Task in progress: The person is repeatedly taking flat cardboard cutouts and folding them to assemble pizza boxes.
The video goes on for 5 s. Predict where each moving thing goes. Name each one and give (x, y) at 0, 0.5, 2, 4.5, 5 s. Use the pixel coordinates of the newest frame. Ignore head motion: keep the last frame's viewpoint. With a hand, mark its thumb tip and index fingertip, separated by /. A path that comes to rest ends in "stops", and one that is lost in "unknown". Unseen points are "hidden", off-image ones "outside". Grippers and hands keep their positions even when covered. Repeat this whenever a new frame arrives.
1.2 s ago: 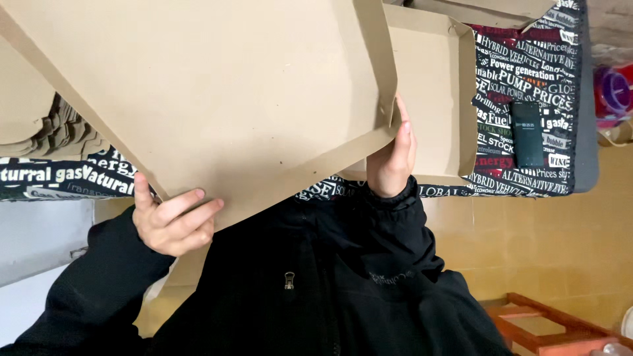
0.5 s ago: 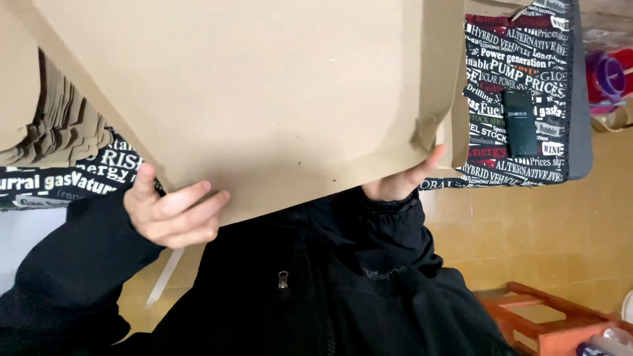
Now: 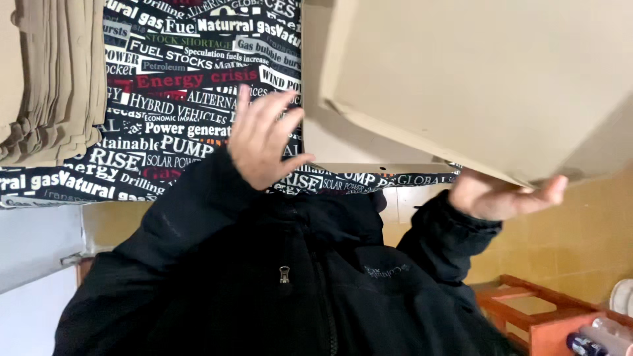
folded cardboard pizza box lid: (494, 64) (568, 118) (360, 91) (351, 73) (360, 83)
folded cardboard pizza box base tray: (356, 133) (357, 85) hidden hidden hidden
left hand: (309, 157)/(286, 111) (298, 162)/(275, 166) (262, 160)/(245, 106) unknown
right hand: (565, 182)/(561, 124) (619, 242)/outside (370, 162)/(394, 129) (423, 151)/(436, 131) (439, 147)/(451, 130)

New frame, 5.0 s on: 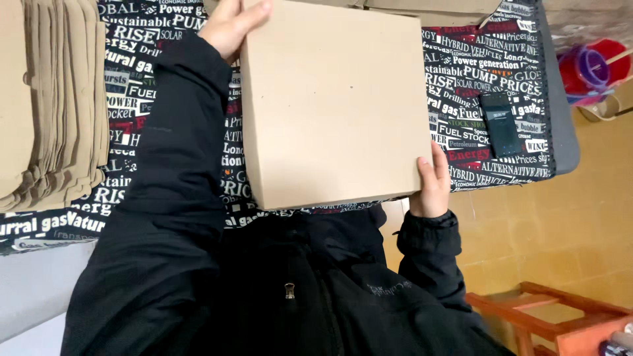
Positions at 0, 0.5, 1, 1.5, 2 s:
folded cardboard pizza box lid: (336, 104) (405, 62) (460, 8) outside outside
right hand: (422, 157)/(433, 139) (434, 123)/(448, 110) (476, 55)/(491, 49) outside/(487, 24) outside

